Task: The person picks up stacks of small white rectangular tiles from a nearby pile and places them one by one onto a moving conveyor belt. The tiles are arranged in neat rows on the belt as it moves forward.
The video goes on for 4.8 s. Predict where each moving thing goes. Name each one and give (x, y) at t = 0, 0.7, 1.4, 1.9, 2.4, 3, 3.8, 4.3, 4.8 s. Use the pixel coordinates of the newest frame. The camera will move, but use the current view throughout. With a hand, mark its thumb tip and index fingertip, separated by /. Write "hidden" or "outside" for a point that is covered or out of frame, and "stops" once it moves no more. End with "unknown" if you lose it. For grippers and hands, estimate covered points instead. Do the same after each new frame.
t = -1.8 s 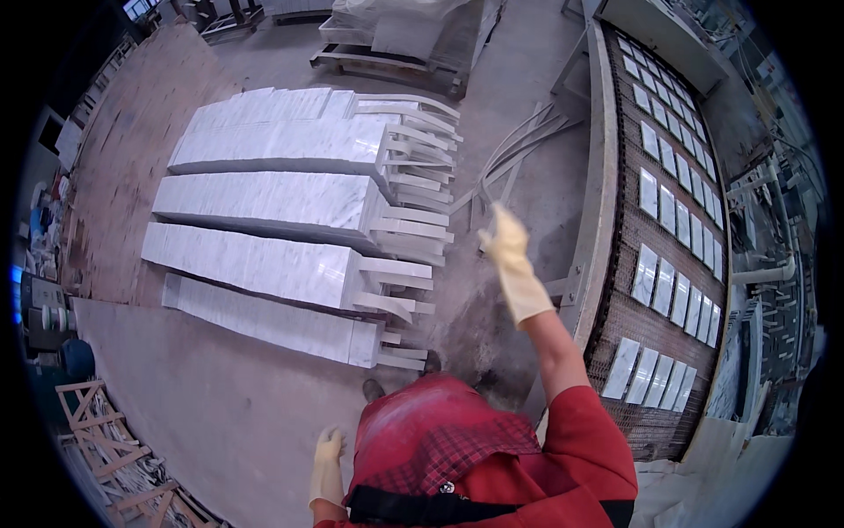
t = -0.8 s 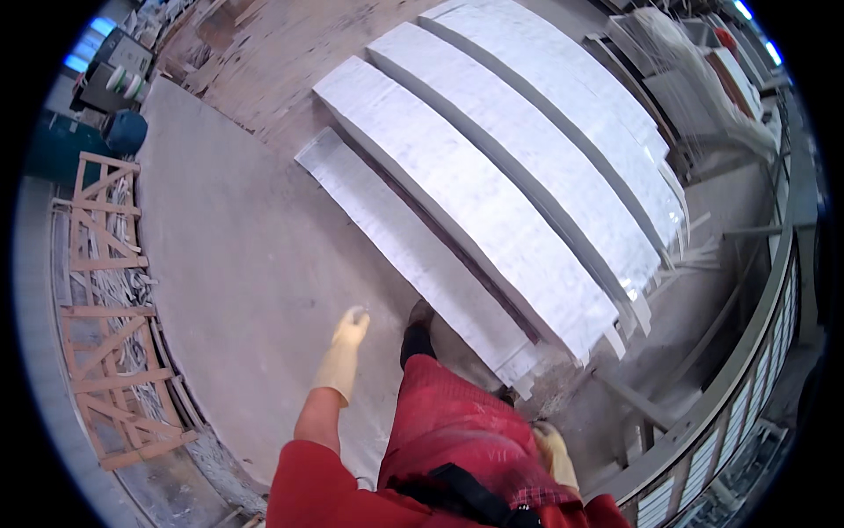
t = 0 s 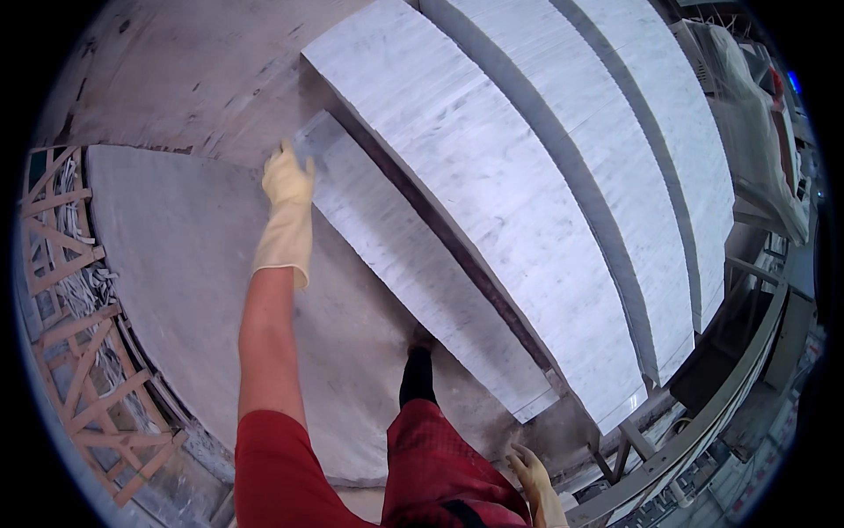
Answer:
small white marble tile: (311, 136) (316, 146) (482, 458) (492, 480) (527, 441) (535, 404) (528, 402) hidden hidden
left hand: (308, 160)/(286, 143) (300, 170)/(295, 170) (470, 465)/(469, 456) (482, 482)/(476, 472) (524, 445)/(519, 439) (527, 415)/(519, 398) (518, 404)/(504, 398) (525, 412)/(518, 398) (524, 415)/(520, 400)
right hand: (510, 456)/(515, 444) (498, 443)/(500, 429) (493, 463)/(477, 442) (498, 485)/(488, 467) (533, 442)/(526, 430) (535, 410)/(536, 403) (550, 391)/(549, 376) (553, 408)/(554, 397) (547, 410)/(547, 402)

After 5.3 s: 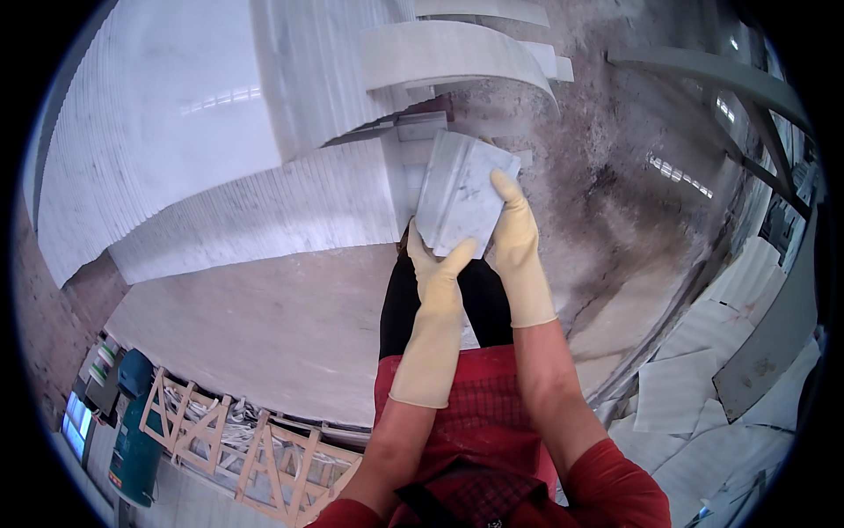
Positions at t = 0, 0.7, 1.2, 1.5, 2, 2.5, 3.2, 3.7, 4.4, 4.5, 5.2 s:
stack of white marble tiles: (464, 194) (601, 286) (700, 503) outside (731, 490) hidden hidden hidden hidden hidden hidden
left hand: (468, 241)/(421, 216) (574, 355)/(530, 270) outside/(701, 497) outside/(716, 488) (741, 482)/(735, 435) unknown
right hand: (499, 171)/(480, 152) (623, 269)/(590, 213) (698, 467)/(704, 413) (716, 520)/(728, 470) (748, 486)/(748, 448) unknown

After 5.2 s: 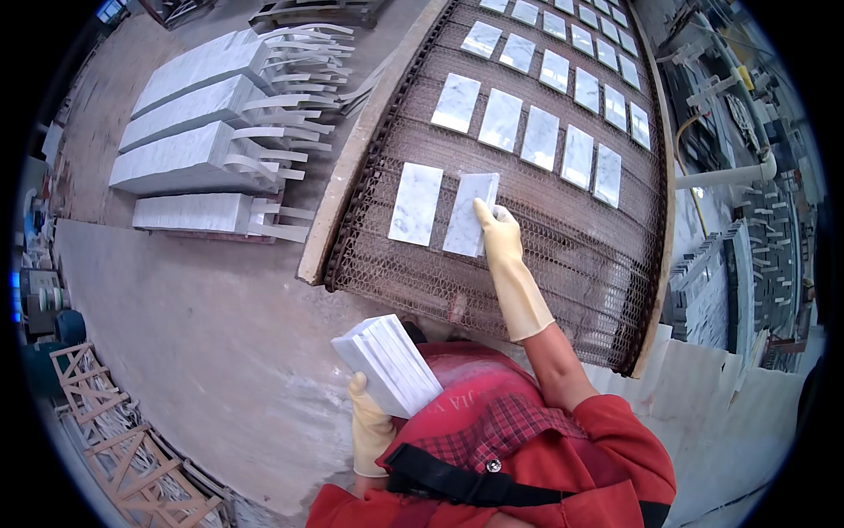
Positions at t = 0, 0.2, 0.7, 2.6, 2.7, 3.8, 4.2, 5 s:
stack of white marble tiles: (388, 366) (394, 365) (409, 359) (452, 338) (453, 340) (484, 341) (494, 338) (502, 335)
small white marble tile: hidden hidden hidden (564, 248) (564, 245) (586, 262) stops
left hand: (351, 375)/(384, 341) (357, 375)/(390, 339) (374, 366)/(406, 333) (447, 332)/(449, 315) (446, 335)/(450, 319) (468, 347)/(493, 326) (479, 335)/(500, 319) (490, 329)/(506, 319)
right hand: (476, 200)/(475, 212) (475, 199)/(472, 213) (518, 218)/(511, 227) (556, 242)/(552, 247) (557, 236)/(553, 241) (508, 349)/(498, 353) (519, 337)/(504, 348) (571, 320)/(558, 329)

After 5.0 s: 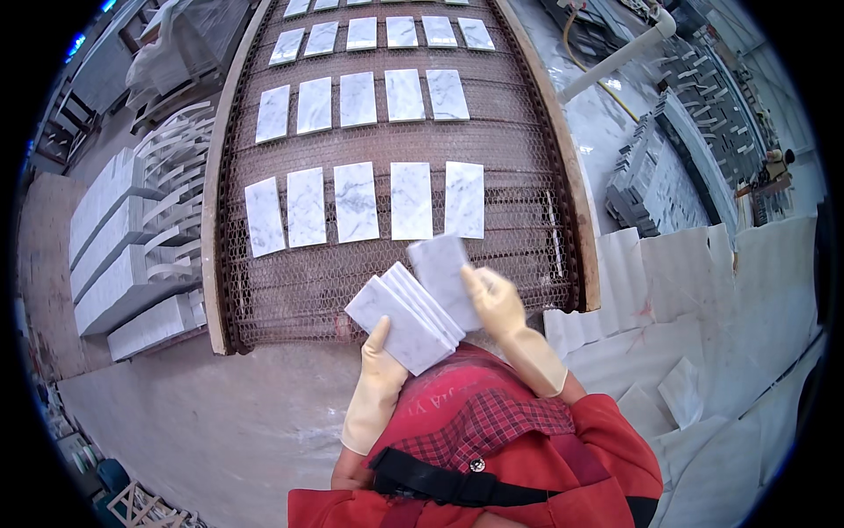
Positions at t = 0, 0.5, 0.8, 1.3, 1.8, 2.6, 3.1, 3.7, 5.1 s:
stack of white marble tiles: (402, 319) (372, 334) (376, 335) (430, 315) (488, 302) (485, 297) (480, 297) (480, 294) (481, 289)
small white marble tile: (446, 280) (510, 194) stops
left hand: (379, 319)/(404, 302) (352, 333)/(369, 319) (360, 345)/(374, 320) (406, 305)/(400, 284) (290, 227)/(274, 228) (328, 215)/(312, 200) (330, 217)/(310, 200) (377, 213)/(367, 186) (448, 288)/(446, 260)
right hand: (463, 269)/(464, 286) (528, 183)/(530, 190) (438, 296)/(434, 275) (433, 323)/(442, 300) (485, 313)/(506, 297) (484, 309)/(504, 292) (481, 308)/(501, 293) (480, 305)/(501, 289) (482, 296)/(499, 281)

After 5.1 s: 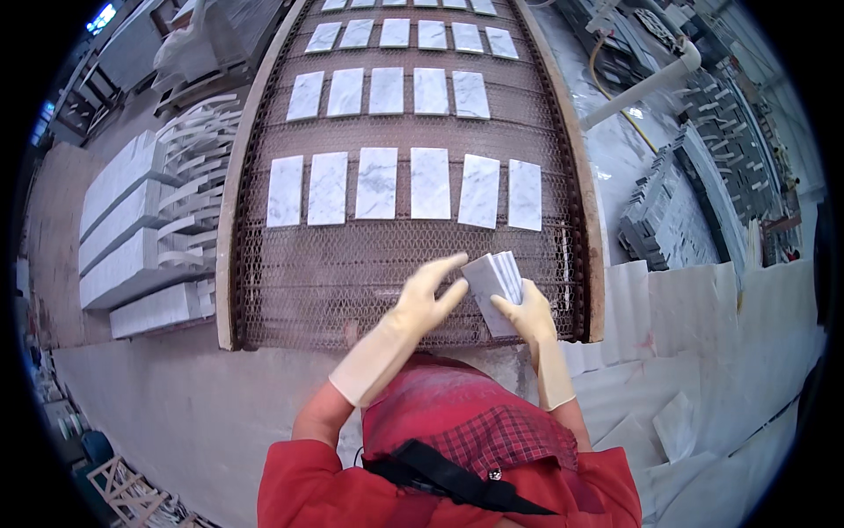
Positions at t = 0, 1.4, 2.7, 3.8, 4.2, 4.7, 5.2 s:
stack of white marble tiles: (494, 292) (346, 320) (390, 307) hidden hidden hidden hidden
left hand: (461, 284)/(460, 255) (284, 307)/(291, 306) (360, 329)/(337, 295) (345, 342)/(325, 316) unknown
right hand: (496, 298)/(513, 286) (341, 314)/(348, 305) (387, 298)/(390, 300) (460, 287)/(465, 277) (480, 214)/(471, 186) (494, 209)/(470, 183) (492, 222)/(491, 197)

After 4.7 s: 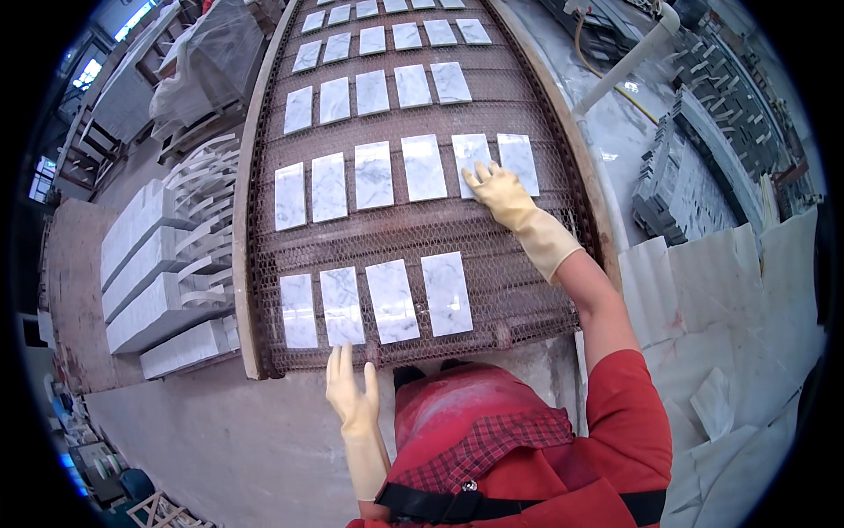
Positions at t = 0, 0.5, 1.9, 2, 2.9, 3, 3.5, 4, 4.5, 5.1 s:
left hand: (366, 365)/(344, 344) (374, 361)/(353, 338) (364, 330)/(341, 308) (364, 330)/(341, 308) (369, 324)/(347, 302) (369, 324)/(347, 301) (359, 320)/(349, 305) (341, 394)/(331, 375) (265, 435)/(258, 423) (230, 411)/(227, 399)
right hand: (495, 191)/(466, 168) (492, 200)/(485, 174) (534, 186)/(522, 160) (535, 185)/(523, 159) (501, 268)/(499, 242) (493, 277)/(491, 251) (432, 324)/(425, 295) (344, 377)/(339, 354) (248, 435)/(234, 425) (215, 397)/(209, 387)

